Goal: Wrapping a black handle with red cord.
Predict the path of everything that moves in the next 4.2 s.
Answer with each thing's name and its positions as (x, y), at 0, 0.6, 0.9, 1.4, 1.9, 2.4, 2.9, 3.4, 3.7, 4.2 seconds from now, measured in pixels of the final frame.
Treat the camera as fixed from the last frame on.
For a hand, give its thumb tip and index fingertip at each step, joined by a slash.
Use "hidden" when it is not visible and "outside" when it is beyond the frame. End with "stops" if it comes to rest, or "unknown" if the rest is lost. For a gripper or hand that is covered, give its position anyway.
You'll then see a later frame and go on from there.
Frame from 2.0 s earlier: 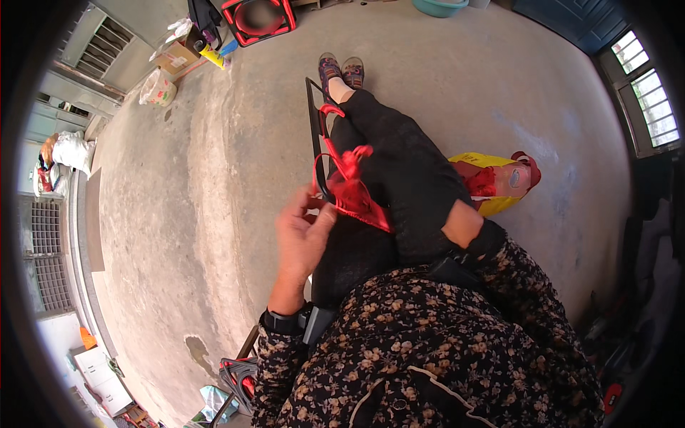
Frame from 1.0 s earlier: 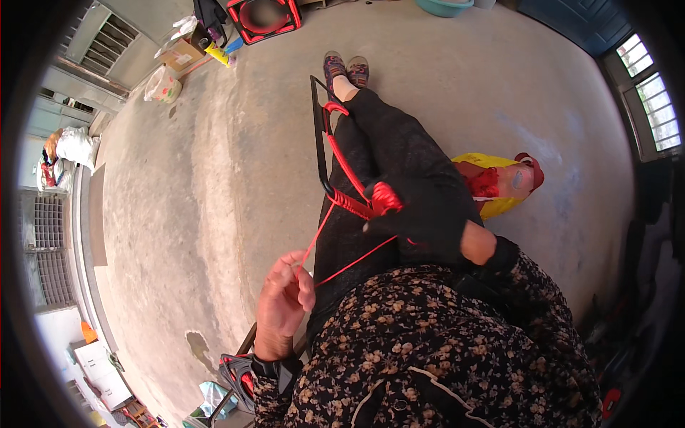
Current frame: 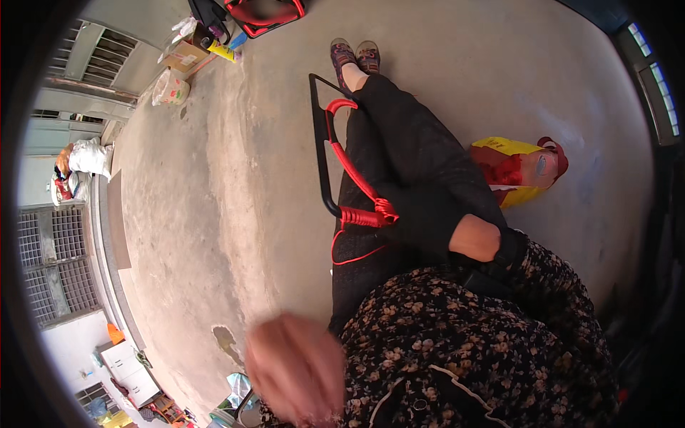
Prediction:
black metal frame partly wrapped in red: (340, 155) (322, 178) (323, 176) (327, 175) (330, 174) (330, 173) (326, 176) (328, 177) (329, 176) (333, 173)
bundle of red cord: (385, 210) (366, 223) (369, 221) (412, 183) (333, 193) (305, 221) (183, 376) (327, 240) (332, 234) (247, 222)
left hand: (315, 401)/(327, 398) (328, 241)/(327, 226) (335, 239)/(335, 225) (274, 284)/(299, 264) (325, 214)/(321, 199) (297, 224)/(300, 219) (134, 366)/(147, 372) (340, 234)/(325, 213) (352, 223)/(336, 216) (236, 226)/(228, 206)
right hand: (386, 230)/(384, 195) (374, 241)/(373, 213) (375, 238)/(377, 212) (393, 172)/(385, 141) (340, 201)/(335, 182) (354, 210)/(341, 188) (332, 287)/(331, 265) (403, 269)/(393, 260) (416, 274)/(401, 269) (386, 152)/(373, 101)

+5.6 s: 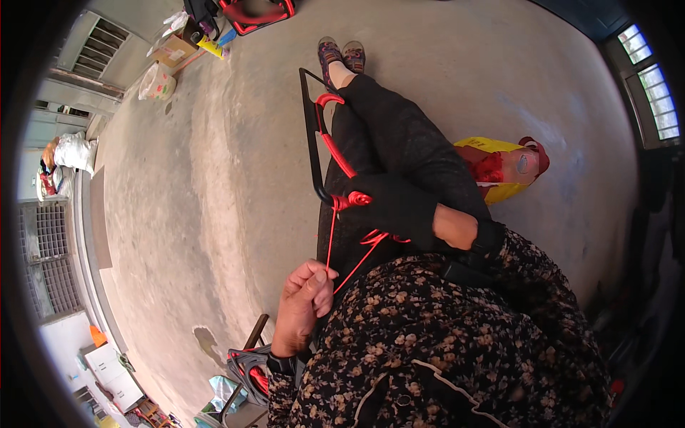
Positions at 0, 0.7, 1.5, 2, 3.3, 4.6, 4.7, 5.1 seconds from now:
bundle of red cord: (366, 214) (369, 139) (354, 138) (336, 176) (324, 232) (275, 227) (269, 227) (267, 222)
left hand: (315, 271)/(328, 271) (331, 200)/(332, 175) (335, 194)/(332, 177) (336, 197)/(332, 184) (334, 219)/(327, 209) (279, 235)/(268, 219) (266, 225)/(259, 210) (249, 213)/(251, 201)
right hand: (351, 219)/(351, 196) (356, 161)/(347, 150) (368, 156)/(363, 143) (352, 194)/(345, 180) (384, 265)/(381, 256) (386, 192)/(368, 185) (377, 188)/(360, 180) (370, 213)/(360, 205)

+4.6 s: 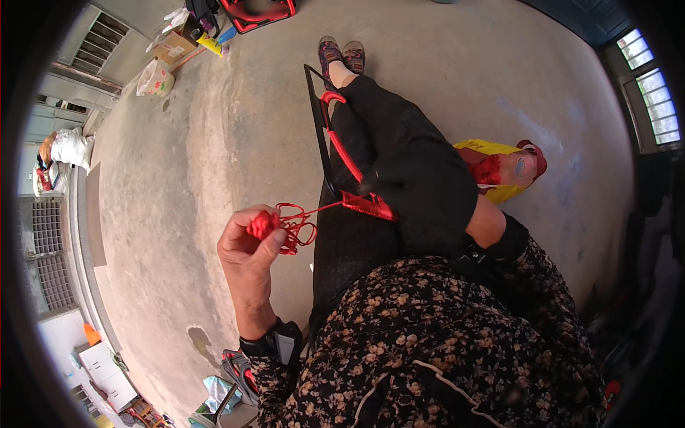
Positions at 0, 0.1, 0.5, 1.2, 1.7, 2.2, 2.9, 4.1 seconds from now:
bundle of red cord: (274, 226) (268, 225) (265, 220) (207, 235) (282, 215) (293, 209) (215, 210) (207, 215)
left hand: (278, 233)/(267, 217) (265, 223)/(257, 208) (247, 212)/(249, 199) (188, 230)/(193, 224) (267, 210)/(267, 193) (285, 203)/(285, 190) (197, 209)/(195, 198) (186, 217)/(185, 206)
right hand: (387, 191)/(369, 183) (378, 187)/(360, 179) (370, 212)/(360, 204) (408, 187)/(400, 174) (396, 181)/(387, 172) (380, 181)/(370, 165) (386, 173)/(376, 138) (385, 170)/(383, 140)

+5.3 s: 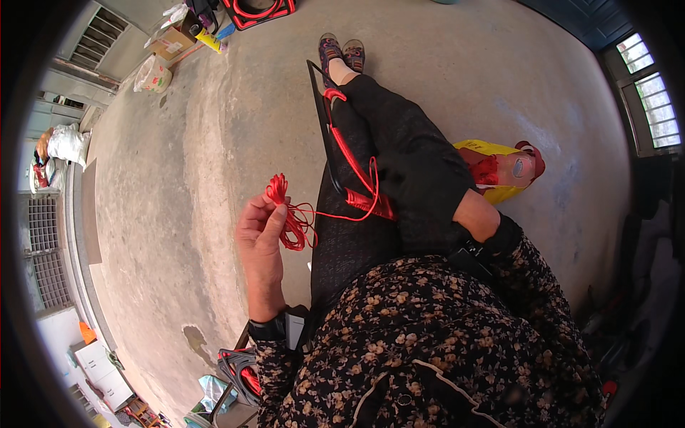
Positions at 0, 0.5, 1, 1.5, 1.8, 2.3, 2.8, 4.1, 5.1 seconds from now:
bundle of red cord: (287, 212) (300, 214) (301, 214) (299, 208) (304, 205) (327, 202) (334, 203) (212, 202) (73, 335)
left hand: (279, 208)/(275, 193) (294, 207)/(292, 196) (296, 207)/(294, 196) (294, 202)/(291, 191) (301, 199)/(296, 187) (329, 196)/(324, 185) (336, 198)/(331, 188) (186, 207)/(182, 193) unknown
right hand: (386, 182)/(380, 168) (386, 186)/(377, 168) (387, 187)/(378, 169) (386, 186)/(376, 167) (378, 189)/(370, 169) (371, 196)/(362, 180) (367, 199)/(363, 191) (382, 181)/(370, 158) (323, 280)/(279, 223)

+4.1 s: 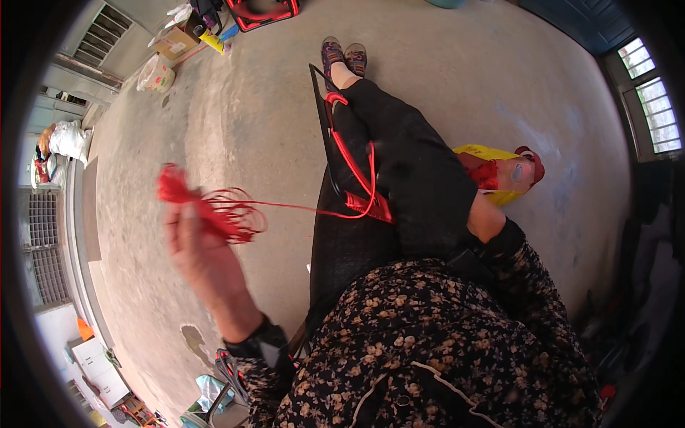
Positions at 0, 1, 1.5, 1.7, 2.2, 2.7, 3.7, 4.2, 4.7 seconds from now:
bundle of red cord: (209, 207) (71, 334) (76, 275) (198, 215) (283, 161) (357, 95) (118, 373) (286, 225) (332, 218)
right hand: (377, 186)/(365, 162) (318, 284)/(274, 227) (366, 175)/(359, 115) (347, 187)/(327, 140) (349, 142)/(332, 103) (387, 105)/(385, 94) (311, 232)/(299, 210) (439, 285)/(432, 281) (462, 266)/(455, 256)

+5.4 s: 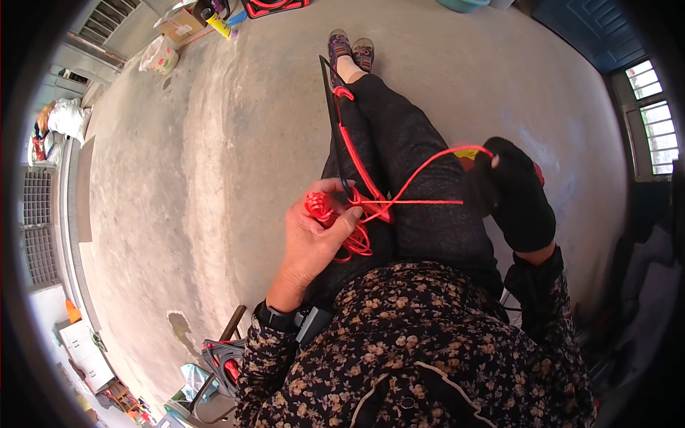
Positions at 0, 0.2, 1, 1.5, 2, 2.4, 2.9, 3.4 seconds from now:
black metal frame partly wrapped in red: (347, 141) (343, 141) (344, 138) (366, 132) (354, 138) (357, 140) (348, 139) (349, 140)
bundle of red cord: (335, 219) (328, 218) (327, 219) (320, 225) (287, 219) (372, 255) (353, 205) (178, 220)
left hand: (357, 211)/(349, 189) (348, 208)/(343, 191) (340, 209)/(338, 201) (333, 215)/(333, 207) (266, 232)/(278, 195) (379, 231)/(379, 202) (362, 220)/(357, 202) (115, 248)/(133, 198)
right hand: (490, 168)/(483, 181) (470, 189)/(464, 182) (371, 194)/(372, 187) (387, 193)/(377, 168) (428, 176)/(408, 144) (387, 218)/(364, 172) (371, 218)/(373, 206) (398, 193)/(386, 171)

